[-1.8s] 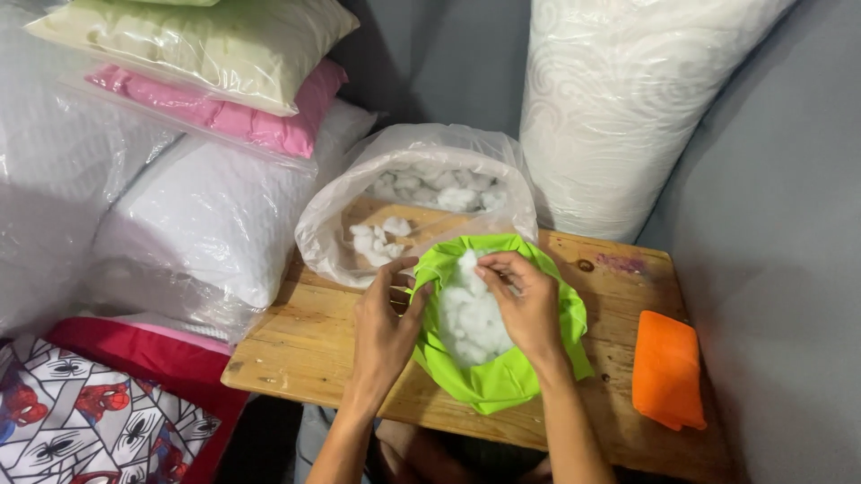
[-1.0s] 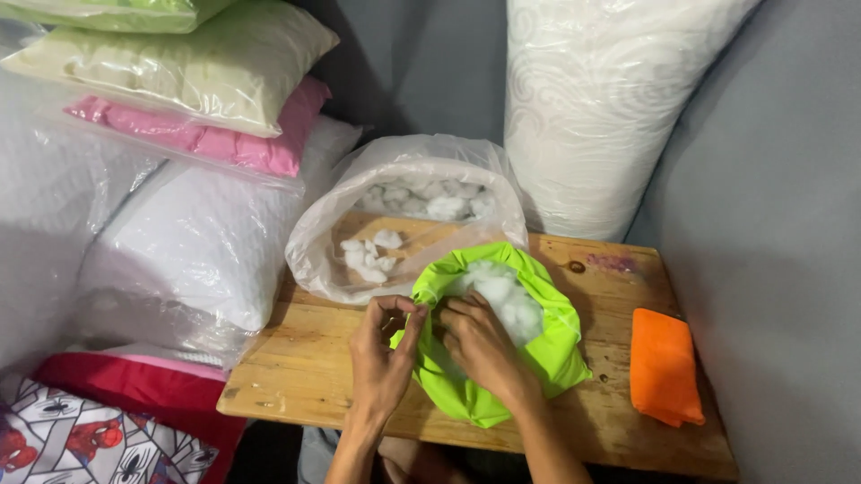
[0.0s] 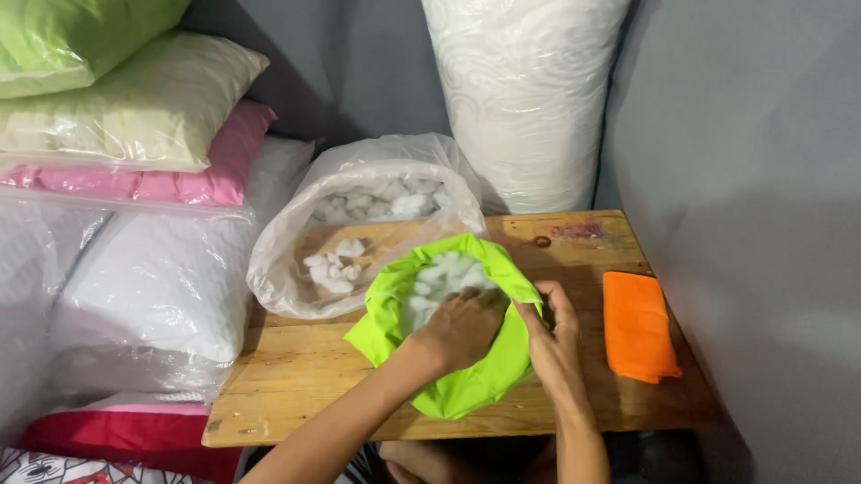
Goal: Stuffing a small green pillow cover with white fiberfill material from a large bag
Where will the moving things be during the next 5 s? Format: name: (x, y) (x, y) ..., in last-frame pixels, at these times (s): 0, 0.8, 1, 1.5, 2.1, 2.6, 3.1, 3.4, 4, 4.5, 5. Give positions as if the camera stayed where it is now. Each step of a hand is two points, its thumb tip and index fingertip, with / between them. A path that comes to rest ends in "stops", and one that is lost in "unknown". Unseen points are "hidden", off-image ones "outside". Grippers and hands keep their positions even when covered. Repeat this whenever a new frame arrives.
lime green pillow cover: (451, 327) (459, 333) (461, 332) (479, 336) (476, 333) (475, 332) (476, 337) (468, 337) (458, 354) (453, 352) (446, 348)
left hand: (491, 325)/(505, 313) (502, 330)/(479, 269) (505, 342)/(503, 323) (452, 288)/(447, 283) (485, 285)/(486, 275) (423, 300)/(386, 306) (399, 301)/(392, 314) (399, 297)/(391, 304) (395, 319)/(394, 321) (383, 325)/(382, 337) (374, 324)/(382, 321)
right hand: (521, 297)/(522, 293) (528, 289)/(529, 286) (518, 289)/(522, 285) (544, 301)/(554, 303) (540, 299)/(550, 305) (508, 310)/(546, 289) (422, 326)/(432, 330) (416, 333)/(431, 287) (443, 345)/(450, 345) (437, 398)/(413, 366) (445, 345)/(431, 345)

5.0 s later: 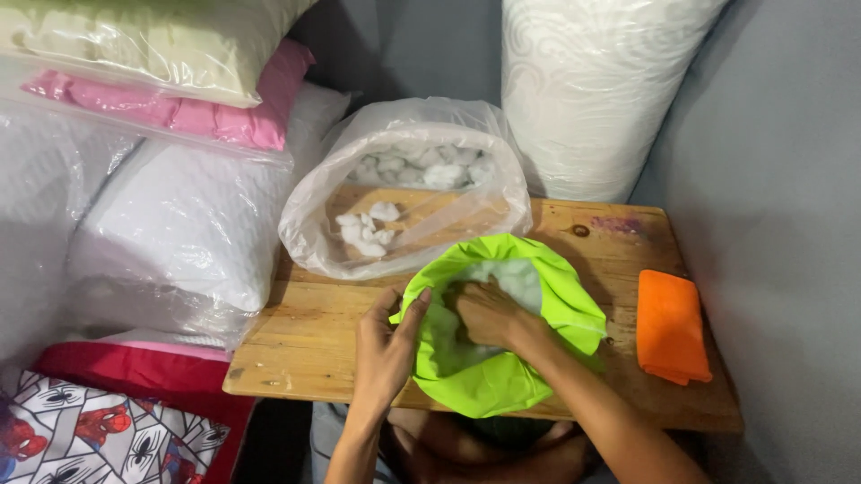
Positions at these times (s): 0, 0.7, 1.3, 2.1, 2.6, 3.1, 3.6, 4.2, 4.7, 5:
lime green pillow cover: (498, 327) (504, 330) (507, 327) (502, 331) (498, 335) (499, 328) (500, 333) (500, 320) (491, 312) (483, 315)
left hand: (426, 293)/(431, 290) (443, 295)/(450, 287) (423, 287)/(402, 322) (410, 288)/(420, 281) (402, 297)/(412, 288) (398, 276)/(401, 273) (411, 279)/(413, 306) (401, 286)/(411, 303) (419, 289)/(391, 272) (339, 237)/(343, 230)
right hand: (476, 322)/(461, 320) (488, 332)/(488, 329) (462, 347)/(460, 297) (462, 329)/(462, 331) (477, 345)/(480, 303) (482, 340)/(487, 279) (579, 339)/(623, 367) (602, 280)/(589, 280) (556, 298)/(560, 279) (565, 264)/(573, 249)

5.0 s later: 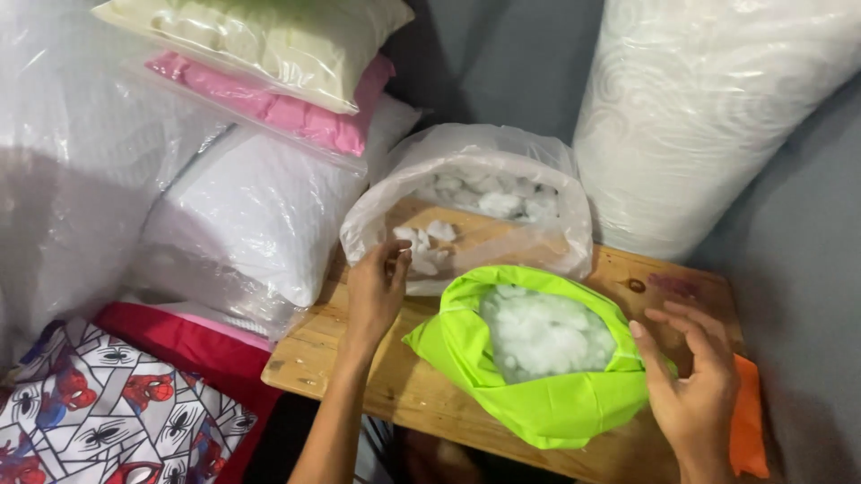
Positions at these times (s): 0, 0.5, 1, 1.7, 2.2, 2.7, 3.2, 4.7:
small clump of white fiberfill: (422, 247) (425, 235) (424, 241) (424, 250) (427, 243) (435, 233) (467, 262) (529, 304)
left hand: (405, 254)/(409, 248) (437, 265)/(416, 215) (428, 265)/(421, 239) (431, 248)/(433, 240) (439, 236)/(437, 227) (461, 212)/(457, 207) (486, 245)/(484, 242) (535, 286)/(535, 286)
right hand: (640, 327)/(653, 314) (441, 238)/(432, 236) (435, 233)/(422, 216) (511, 273)/(499, 260) (501, 309)/(497, 302) (436, 279)/(451, 229) (586, 325)/(606, 308) (608, 366)/(608, 347)

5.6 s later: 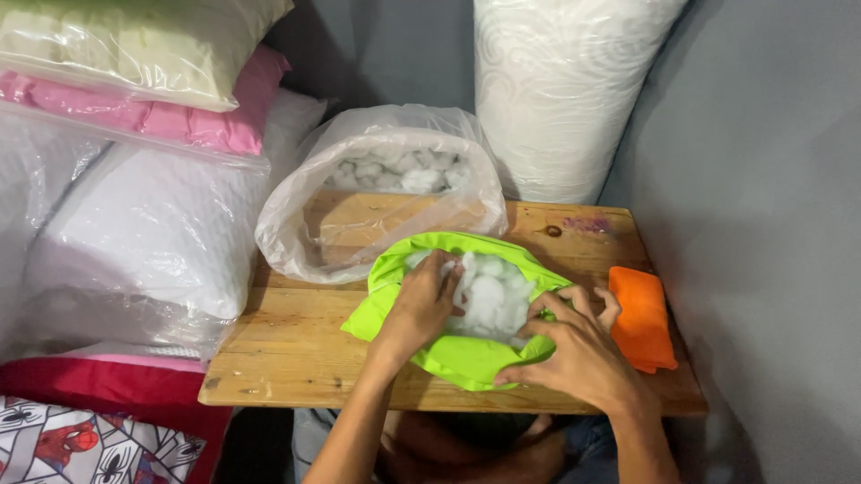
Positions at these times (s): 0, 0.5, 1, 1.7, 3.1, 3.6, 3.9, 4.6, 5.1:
small clump of white fiberfill: (451, 273) (481, 288) (480, 284) (474, 287) (471, 311) (469, 291) hidden hidden hidden
left hand: (460, 266)/(459, 274) (489, 288)/(488, 288) (488, 278)/(490, 282) (504, 299)/(499, 277) (471, 318)/(478, 303) (478, 293)/(478, 282) (478, 316)/(495, 261) (460, 327)/(495, 299) (495, 313)/(474, 296)
right hand: (496, 386)/(522, 351) (523, 360)/(533, 356) (522, 369)/(521, 351) (517, 316)/(514, 294) (509, 325)/(499, 325) (496, 338)/(487, 339) (495, 312)/(501, 260) (509, 324)/(503, 322) (529, 331)/(515, 318)

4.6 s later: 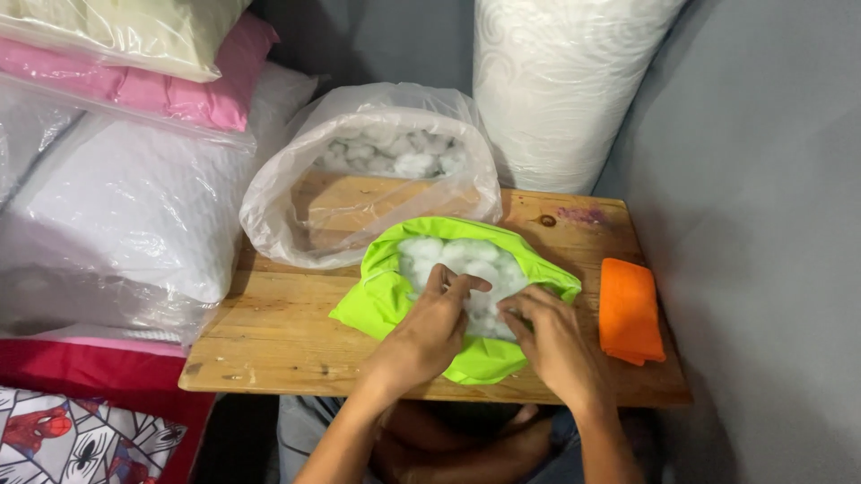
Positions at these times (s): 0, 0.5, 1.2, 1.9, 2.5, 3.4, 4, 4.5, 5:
large heap of white fiberfill: hidden hidden hidden hidden (416, 162) (413, 154) (352, 199) stops
left hand: (452, 316)/(488, 288) (488, 303)/(467, 285) (412, 359)/(420, 340) (357, 346)/(326, 308) (281, 293)/(280, 295) (268, 301)/(266, 300) (279, 303)/(278, 302) (327, 245)/(325, 232) (411, 223)/(415, 220)
right hand: (502, 314)/(495, 312) (522, 322)/(509, 308) (471, 376)/(449, 342) (484, 360)/(504, 327) (383, 153)/(394, 148) (367, 138)/(377, 114) (343, 239)/(307, 203) (450, 217)/(447, 199) (431, 186)/(426, 173)

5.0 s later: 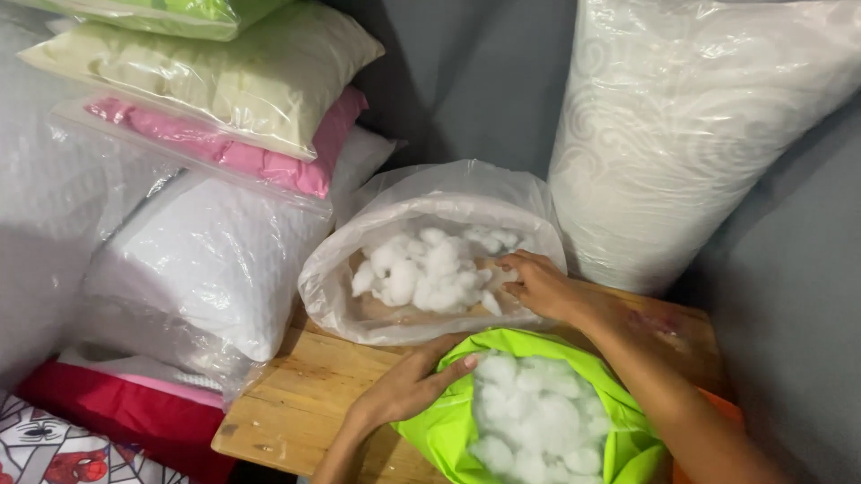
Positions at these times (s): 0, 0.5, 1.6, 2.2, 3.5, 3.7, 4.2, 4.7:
lime green pillow cover: (531, 414) (510, 425) stops
white fiberfill tuft: (500, 276) (498, 285) (538, 281) (539, 376) hidden hidden hidden hidden
wispy white fiberfill tuft: hidden hidden hidden (449, 263) (462, 263) (451, 255) (491, 265) (530, 357)
left hand: (489, 350)/(488, 334) (472, 286)/(478, 262) (454, 285)/(455, 277) (449, 255)/(451, 256) (466, 258)/(467, 251) (456, 264)/(457, 244) (443, 279)/(450, 256) (507, 358)/(523, 339)
right hand: (503, 282)/(498, 266) (506, 301)/(493, 264) (521, 296)/(516, 273) (515, 374)/(525, 344) (466, 295)/(479, 253) (459, 263)/(467, 245) (500, 268)/(503, 254) (552, 367)/(562, 359)

